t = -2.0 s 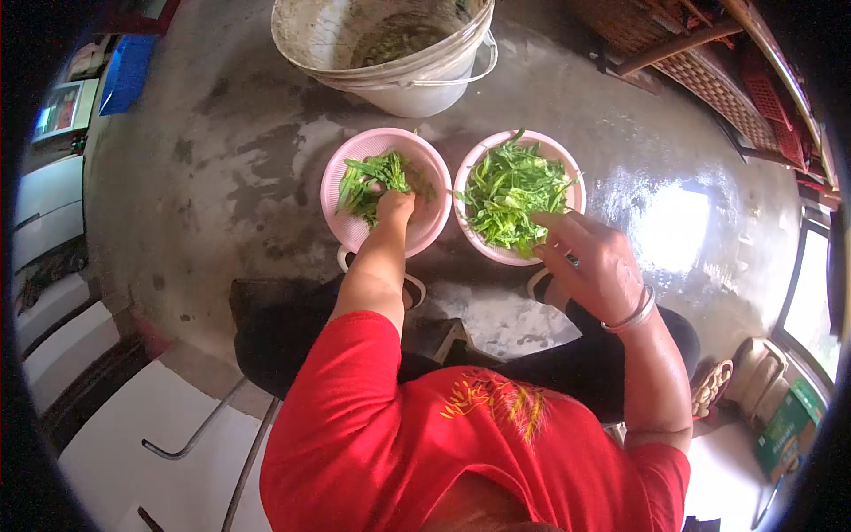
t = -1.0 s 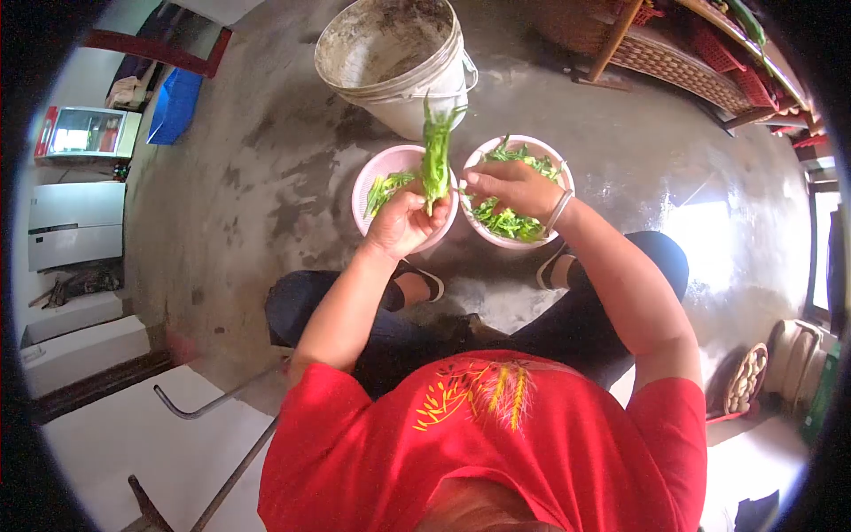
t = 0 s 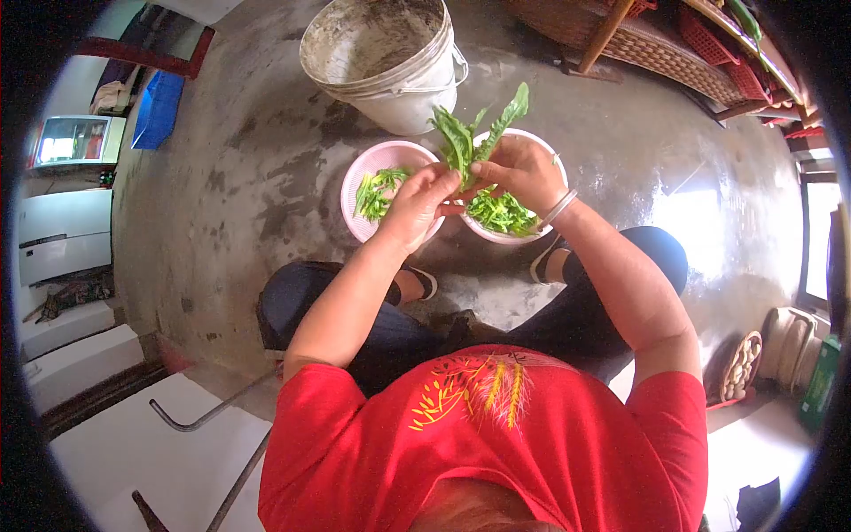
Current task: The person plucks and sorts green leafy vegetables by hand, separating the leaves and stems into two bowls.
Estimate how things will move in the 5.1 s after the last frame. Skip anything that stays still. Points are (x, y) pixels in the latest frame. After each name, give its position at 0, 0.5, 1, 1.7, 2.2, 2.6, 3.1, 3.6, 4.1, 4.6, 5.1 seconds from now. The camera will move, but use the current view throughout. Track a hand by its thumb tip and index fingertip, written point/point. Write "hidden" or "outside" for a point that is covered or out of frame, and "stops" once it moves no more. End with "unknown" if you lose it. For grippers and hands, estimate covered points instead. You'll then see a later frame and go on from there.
leafy green stalk with thick stem: (460, 150) (446, 151) (455, 147) (446, 144) (464, 152) (463, 147) (464, 148) (443, 145) (473, 157) (458, 150) (469, 164)
left hand: (455, 174)/(464, 168) (437, 159)/(453, 155) (453, 172)/(462, 164) (436, 164)/(455, 158) (467, 189)/(468, 176) (456, 177)/(466, 169) (452, 176)/(460, 175) (434, 166)/(446, 161) (471, 186)/(472, 185) (453, 176)/(469, 184) (469, 189)/(480, 198)
right hand: (476, 167)/(480, 167) (494, 153)/(482, 151) (474, 179)/(472, 169) (492, 152)/(482, 153) (476, 173)/(474, 165) (479, 168)/(474, 161) (475, 178)/(478, 174) (485, 159)/(479, 154) (477, 172)/(477, 167) (487, 155)/(479, 154) (475, 174)/(475, 174)

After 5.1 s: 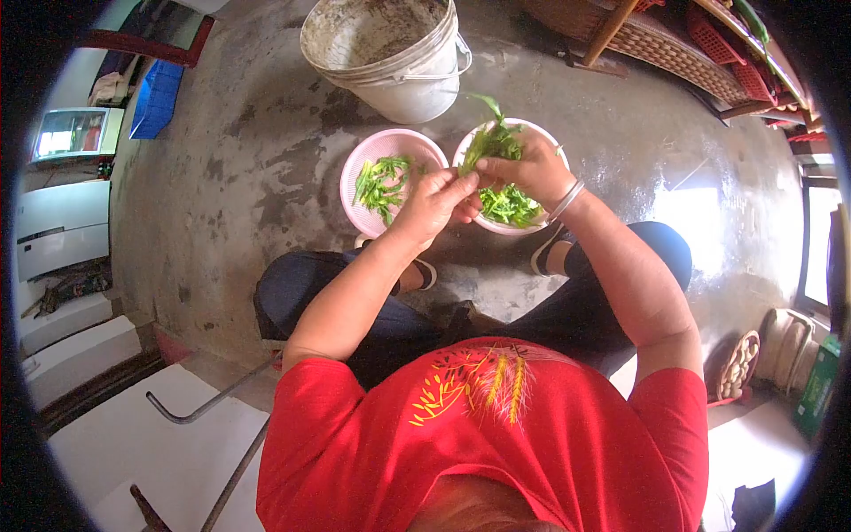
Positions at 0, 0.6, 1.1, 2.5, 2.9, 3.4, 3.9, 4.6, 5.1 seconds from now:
leafy green stalk with thick stem: (473, 152) (474, 155) (474, 168) (366, 26) hidden hidden hidden hidden hidden
leafy green vegetable sprig: (379, 178) (379, 178) (379, 178) (379, 178) (379, 178) (387, 162) (405, 166) (382, 175) (376, 176)
left hand: (472, 177)/(483, 186) (472, 177)/(484, 189) (471, 187)/(477, 199) (350, 41)/(354, 46) (365, 177)/(364, 180) (379, 178)/(371, 170) (403, 171)/(397, 162) (383, 184)/(374, 181) (371, 183)/(362, 179)
right hand: (480, 161)/(479, 161) (487, 156)/(483, 154) (481, 157)/(479, 171) (516, 155)/(515, 135) (499, 171)/(494, 153) (494, 171)/(488, 155) (487, 173)/(480, 157) (490, 179)/(483, 163) (487, 184)/(480, 170)

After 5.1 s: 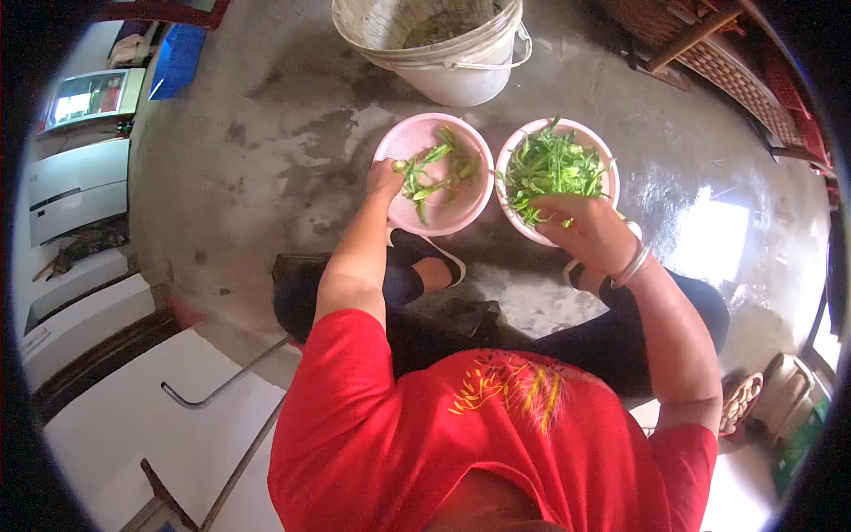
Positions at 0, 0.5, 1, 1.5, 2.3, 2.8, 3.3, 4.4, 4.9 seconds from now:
leafy green vegetable sprig: (412, 165) (406, 155) (517, 174) (457, 149) (517, 182) (520, 178) (502, 169) (454, 174) (506, 213)
left hand: (406, 172)/(397, 165) (396, 163)/(389, 156) (508, 182)/(507, 172) (477, 166)/(485, 161) (532, 217)/(539, 217) (521, 202)/(528, 206) (494, 175)/(501, 174) (483, 169)/(490, 162) (520, 221)/(545, 193)
right hand: (548, 229)/(541, 207) (547, 227)/(540, 208) (531, 215)/(529, 179) (569, 171)/(563, 168) (540, 211)/(540, 204) (548, 199)/(542, 201) (558, 191)/(542, 184) (565, 193)/(549, 190) (549, 225)/(530, 207)

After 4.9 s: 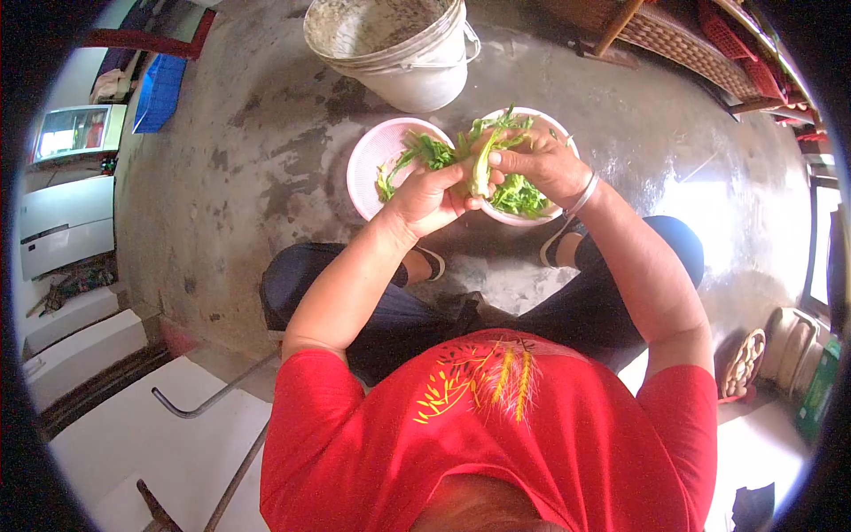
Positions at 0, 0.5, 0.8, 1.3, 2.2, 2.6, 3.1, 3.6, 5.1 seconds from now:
leafy green vegetable sprig: (452, 153) (443, 143) (426, 143) (431, 146) (443, 155) (499, 139) hidden hidden hidden
bunch of loose green leaves: (391, 177) (391, 177) (391, 177) (391, 177) (391, 177) (391, 177) (391, 177) (410, 173) (454, 167)
left hand: (468, 163)/(489, 142) (468, 154)/(467, 134) (461, 146)/(459, 130) (473, 154)/(471, 144) (482, 170)/(481, 167) (509, 152)/(499, 150) (407, 35)/(433, 40) (384, 181)/(380, 182) (462, 167)/(470, 166)
right hand: (492, 159)/(476, 152) (482, 168)/(480, 159) (501, 132)/(498, 134) (487, 166)/(491, 159) (531, 110)/(512, 115) (542, 116)/(527, 108) (519, 137)/(514, 118) (509, 155)/(505, 140) (515, 162)/(507, 123)

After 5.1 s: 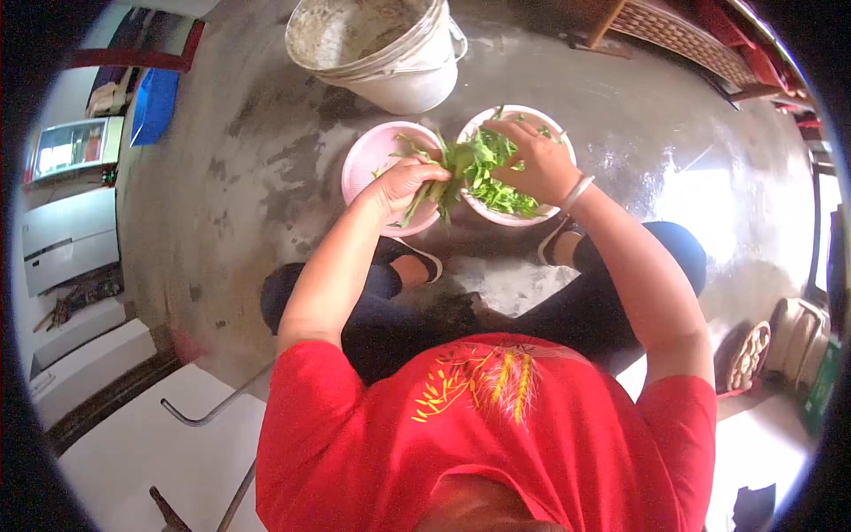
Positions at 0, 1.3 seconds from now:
bunch of loose green leaves: (439, 176) (476, 156)
left hand: (448, 174)/(456, 173) (486, 140)/(491, 133)
right hand: (499, 169)/(490, 128) (528, 148)/(530, 127)

